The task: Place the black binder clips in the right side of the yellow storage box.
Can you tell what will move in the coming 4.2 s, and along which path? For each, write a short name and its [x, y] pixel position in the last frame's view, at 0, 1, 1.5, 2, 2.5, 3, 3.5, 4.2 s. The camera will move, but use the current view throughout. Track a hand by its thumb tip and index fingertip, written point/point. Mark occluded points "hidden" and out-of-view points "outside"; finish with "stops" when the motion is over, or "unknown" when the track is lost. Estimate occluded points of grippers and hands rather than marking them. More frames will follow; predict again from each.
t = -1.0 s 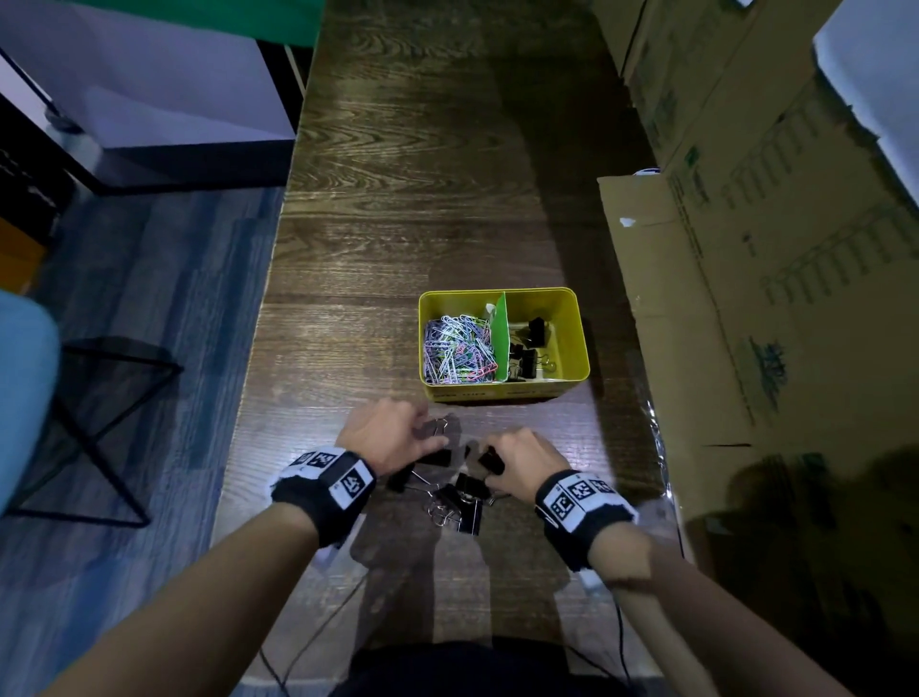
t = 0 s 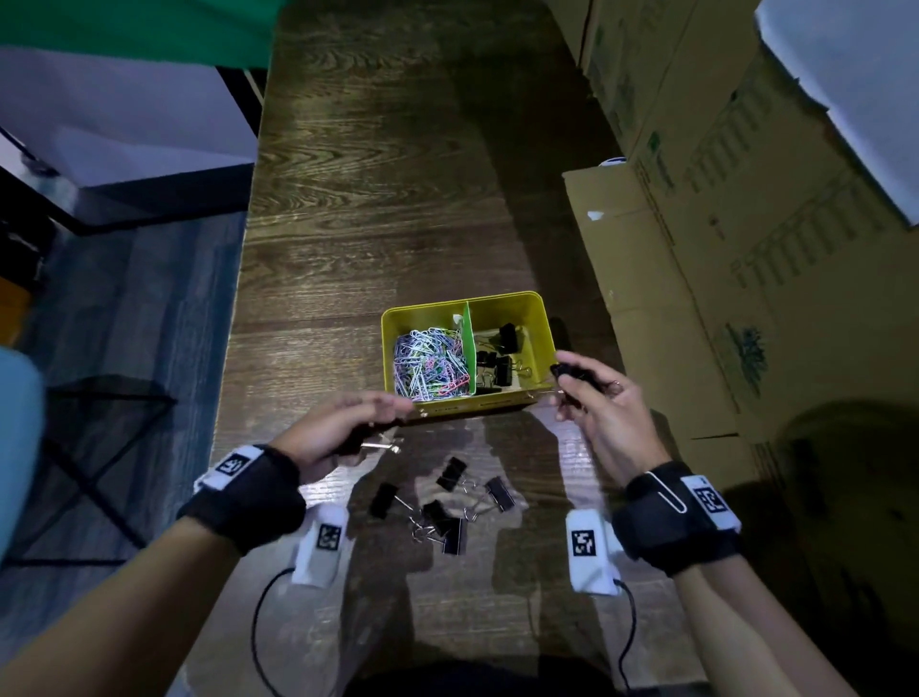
black binder clip: [572, 375] [508, 325] hidden hidden hidden hidden hidden hidden
black binder clip: [383, 500] [383, 500] [388, 497] [358, 483] hidden hidden hidden hidden
black binder clip: [451, 473] [451, 473] [451, 473] [451, 473] [445, 485] [480, 471] [560, 428] [549, 313]
black binder clip: [498, 493] [498, 493] [500, 505] [517, 489] hidden hidden hidden hidden
black binder clip: [435, 513] [435, 513] [435, 513] [435, 513] [435, 517] [415, 488] [441, 354] hidden
left hand: [400, 421]/[416, 409] [464, 355]/[466, 359] [388, 530]/[408, 481] [361, 510]/[368, 495] [444, 548]/[437, 499] [433, 513]/[432, 480] [470, 340]/[482, 334] [494, 361]/[504, 356]
right hand: [559, 384]/[555, 355] [500, 332]/[497, 303] [469, 500]/[465, 466] [514, 514]/[503, 484] [452, 518]/[435, 463] [472, 482]/[482, 466] [540, 437]/[534, 415] [515, 324]/[523, 302]

